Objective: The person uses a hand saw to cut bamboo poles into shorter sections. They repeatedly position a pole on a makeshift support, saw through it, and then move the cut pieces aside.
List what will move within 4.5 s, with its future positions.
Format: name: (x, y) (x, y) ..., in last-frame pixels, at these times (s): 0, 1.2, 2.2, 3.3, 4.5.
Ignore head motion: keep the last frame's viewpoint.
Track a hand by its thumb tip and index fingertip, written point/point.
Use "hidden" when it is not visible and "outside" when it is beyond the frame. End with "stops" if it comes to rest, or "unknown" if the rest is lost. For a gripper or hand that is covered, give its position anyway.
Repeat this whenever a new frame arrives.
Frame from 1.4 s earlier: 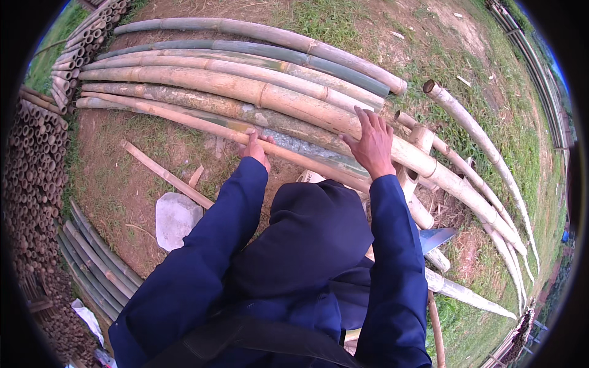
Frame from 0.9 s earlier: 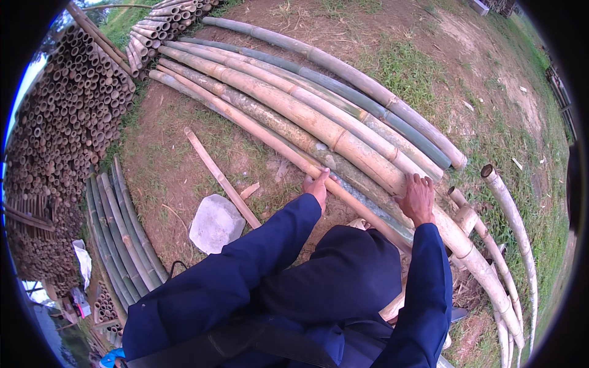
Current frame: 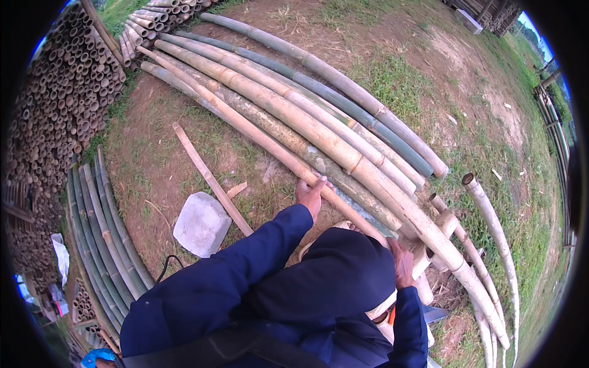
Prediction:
long split bamboo slat: (258, 136) (276, 116) (314, 127) (327, 134) (325, 134)
hand saw with orange handle: (431, 314) (431, 314) (431, 314) (420, 312) (408, 271)
left hand: (323, 176)/(320, 175) (323, 142)/(321, 143) (372, 197)/(393, 173) (368, 194)/(383, 171) (372, 197)/(386, 173)
right hand: (381, 250)/(388, 239) (382, 224)/(393, 214) (389, 202)/(397, 190) (386, 307)/(397, 305) (369, 300)/(373, 305)

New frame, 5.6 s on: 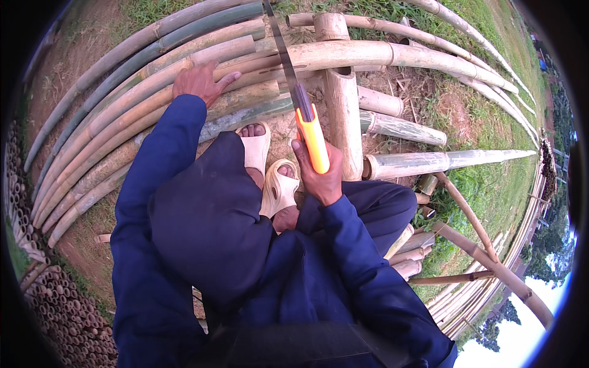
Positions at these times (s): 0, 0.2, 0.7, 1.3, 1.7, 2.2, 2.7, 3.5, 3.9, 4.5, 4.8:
long split bamboo slat: (140, 111) (138, 113) (140, 110) (129, 121) (122, 123) (121, 152) (134, 184) (110, 197) stops
hand saw with orange handle: (297, 92) (297, 109) (304, 124) (289, 72) (291, 76) (293, 80) (286, 80) (289, 86) (289, 85) (284, 77) (288, 79)
left hand: (240, 74)/(211, 64) (237, 76)/(210, 63) (238, 75)/(209, 66) (217, 84)/(205, 67) (197, 79)/(177, 78) (206, 117)/(179, 113) (224, 147)/(214, 140) (201, 77)/(192, 72) (206, 76)/(196, 73) (202, 72)/(193, 75) (203, 70)/(192, 75)
right hand: (293, 146)/(298, 148) (293, 168)/(297, 162) (301, 179)/(303, 176) (290, 117)/(294, 121) (292, 117)/(295, 119) (296, 117)/(298, 120) (302, 113)/(306, 122) (295, 141)/(297, 145) (293, 146)/(296, 150) (288, 129)/(294, 132) (291, 128)/(296, 126)

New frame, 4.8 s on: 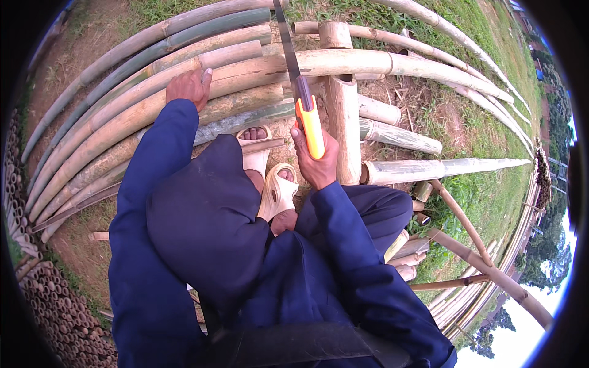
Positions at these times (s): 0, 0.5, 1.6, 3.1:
hand saw with orange handle: (298, 83) (297, 78) (296, 83) (310, 157)
right hand: (295, 132)/(300, 130) (296, 135)/(300, 138) (295, 134)/(298, 141) (309, 201)/(311, 194)

